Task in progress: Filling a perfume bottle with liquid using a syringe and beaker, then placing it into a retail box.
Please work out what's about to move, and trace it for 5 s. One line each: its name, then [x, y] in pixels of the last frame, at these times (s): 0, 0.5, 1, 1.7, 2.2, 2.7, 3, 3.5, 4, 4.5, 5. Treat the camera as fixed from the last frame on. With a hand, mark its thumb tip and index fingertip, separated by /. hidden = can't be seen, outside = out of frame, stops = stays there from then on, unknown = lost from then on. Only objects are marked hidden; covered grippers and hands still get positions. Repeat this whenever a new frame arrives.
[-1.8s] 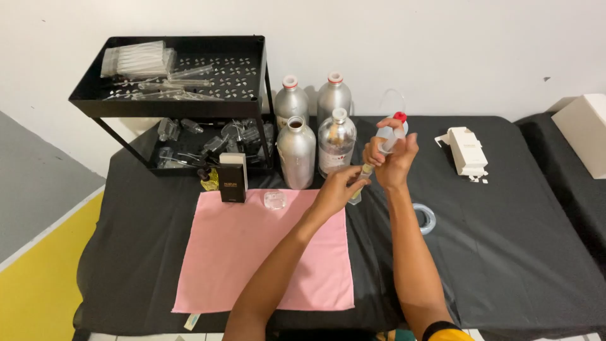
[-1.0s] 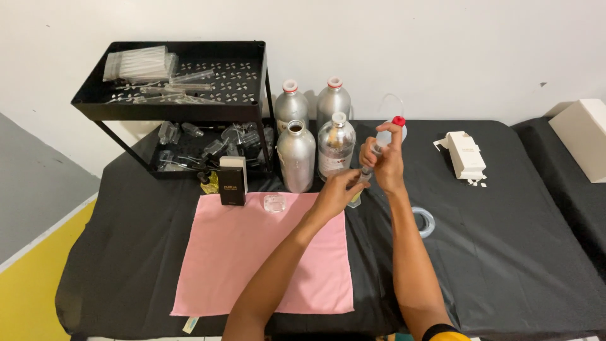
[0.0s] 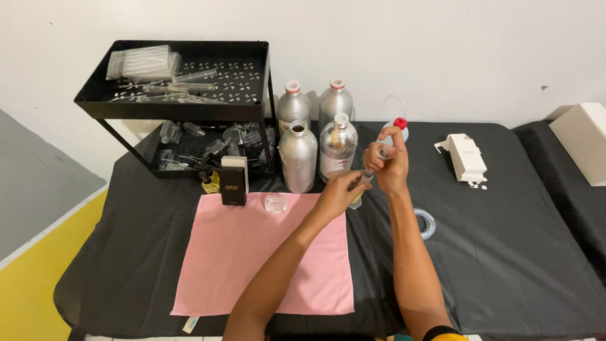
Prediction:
right hand: [387, 147]/[382, 137] [380, 149]/[379, 138] [402, 142]/[383, 133] [385, 154]/[379, 135] [386, 149]/[383, 136] [407, 139]/[378, 135] [391, 142]/[383, 137] [382, 148]/[379, 133] [389, 140]/[378, 132] [394, 140]/[377, 136] [385, 147]/[382, 132]

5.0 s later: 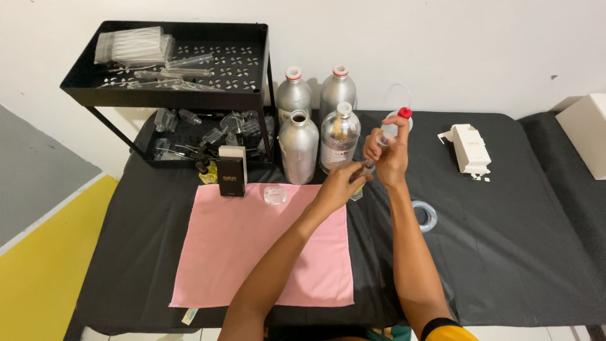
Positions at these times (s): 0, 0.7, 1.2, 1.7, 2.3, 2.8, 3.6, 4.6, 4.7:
right hand: [389, 137]/[386, 122] [405, 133]/[379, 117] [390, 135]/[384, 122] [391, 130]/[386, 118] [400, 132]/[380, 124] [391, 135]/[390, 120] [417, 130]/[380, 124] [391, 139]/[384, 126] [393, 137]/[385, 126]

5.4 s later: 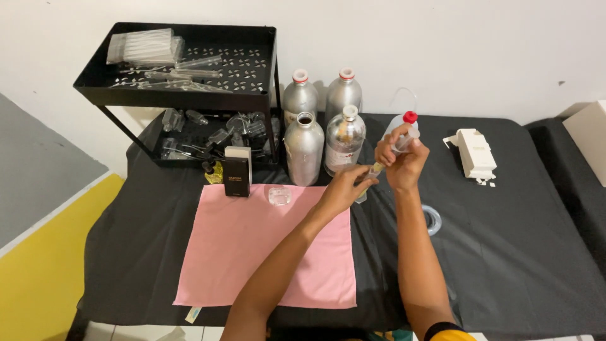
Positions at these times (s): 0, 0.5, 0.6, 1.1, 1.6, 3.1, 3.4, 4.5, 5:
clear plastic syringe with tube: [393, 151] [391, 151] [390, 150] [406, 147] [441, 144] [421, 141] [364, 155] [395, 149] [357, 179]
left hand: [377, 180]/[377, 168] [377, 182]/[378, 168] [377, 181]/[377, 168] [376, 181]/[376, 167] [378, 181]/[376, 167] [368, 170]/[371, 151] [340, 161]/[346, 139] [267, 146]/[271, 137] [348, 192]/[350, 177]
right hand: [419, 137]/[393, 139] [402, 138]/[397, 135] [402, 136]/[395, 130] [419, 138]/[422, 126] [469, 133]/[475, 123] [463, 137]/[460, 132] [390, 157]/[394, 152] [427, 148]/[431, 138] [370, 173]/[375, 161]

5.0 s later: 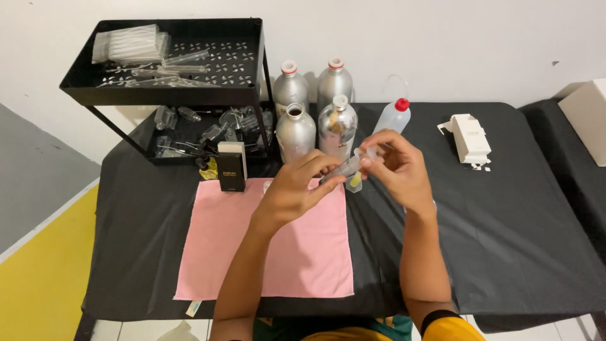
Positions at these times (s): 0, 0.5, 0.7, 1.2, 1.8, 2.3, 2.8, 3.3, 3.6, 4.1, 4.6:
clear plastic syringe with tube: [347, 167] [386, 153] [364, 159] [333, 159] [335, 157] [329, 150] [320, 147] [320, 147] [320, 148] [317, 147] [315, 146]
small graduated cylinder: [357, 177] [357, 177] [357, 177] [361, 173] [366, 166] [371, 160] [369, 155] [372, 152] [372, 151] [377, 144] [377, 141]
small clear plastic beaker: [328, 186] [328, 186] [330, 186] [333, 186] [333, 182] [342, 170] stops
left hand: [339, 180]/[341, 165] [349, 186]/[349, 151] [362, 180]/[359, 154] [331, 199]/[323, 171] [335, 198]/[328, 166] [342, 186]/[329, 148] [338, 186]/[322, 155] [338, 187]/[323, 158] [339, 186]/[323, 156] [344, 184]/[326, 152] [343, 183]/[325, 150]
right hand: [361, 160]/[366, 147] [403, 133]/[405, 128] [378, 144]/[383, 133] [366, 179]/[363, 159] [371, 170]/[367, 155] [362, 170]/[353, 153] [363, 167]/[360, 147] [363, 164]/[359, 145] [362, 162]/[358, 145] [365, 158]/[359, 142] [364, 156]/[358, 143]

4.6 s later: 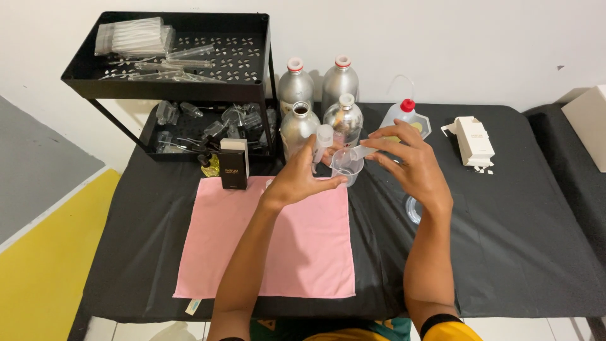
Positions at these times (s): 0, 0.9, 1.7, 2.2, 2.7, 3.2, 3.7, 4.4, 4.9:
small graduated cylinder: [383, 142] [386, 138] [393, 132] [396, 129] [401, 126] [397, 148] [383, 159] [366, 166] [366, 166]
left hand: [348, 184]/[330, 150] [349, 180]/[327, 154] [349, 181]/[334, 152] [347, 180]/[337, 146] [346, 178]/[326, 156] [346, 180]/[326, 159] [344, 175]/[325, 152] stops
right hand: [369, 157]/[364, 144] [370, 154]/[366, 143] [371, 149]/[365, 140] [370, 148]/[363, 139] [369, 147]/[361, 139] [375, 154]/[380, 136] [377, 162]/[383, 148] [386, 158]/[400, 133] [384, 130]/[418, 107]

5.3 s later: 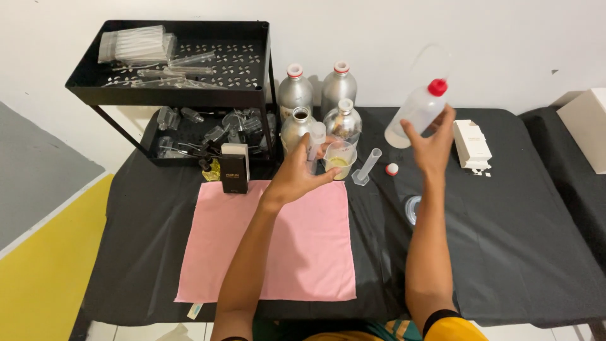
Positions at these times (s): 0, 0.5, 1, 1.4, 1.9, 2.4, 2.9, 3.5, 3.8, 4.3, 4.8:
clear plastic syringe with tube: [314, 144] [293, 135] [285, 134] [284, 134] [284, 135] [284, 136] stops
small clear plastic beaker: [339, 161] [335, 154] [331, 154] stops
squeeze wash bottle with red cap: [416, 116] [396, 145] [382, 152] [379, 156] [379, 158] [381, 160] [378, 162] [378, 167] stops
left hand: [342, 172]/[320, 151] [335, 161]/[311, 150] [331, 160]/[304, 149] [330, 160]/[304, 149] [332, 160]/[305, 148] [331, 162]/[304, 149] [330, 162]/[305, 150] [327, 164]/[303, 153] [327, 162]/[303, 152] [330, 159]/[304, 150] [331, 159]/[304, 152]
right hand: [400, 122]/[438, 103] [385, 170]/[399, 116] [377, 173]/[388, 125] [376, 171]/[380, 131] [375, 169]/[377, 132] [376, 167]/[377, 137] [376, 167]/[374, 138] [373, 172]/[369, 133] [370, 173]/[367, 132] [362, 179]/[363, 130] [361, 186]/[362, 130]

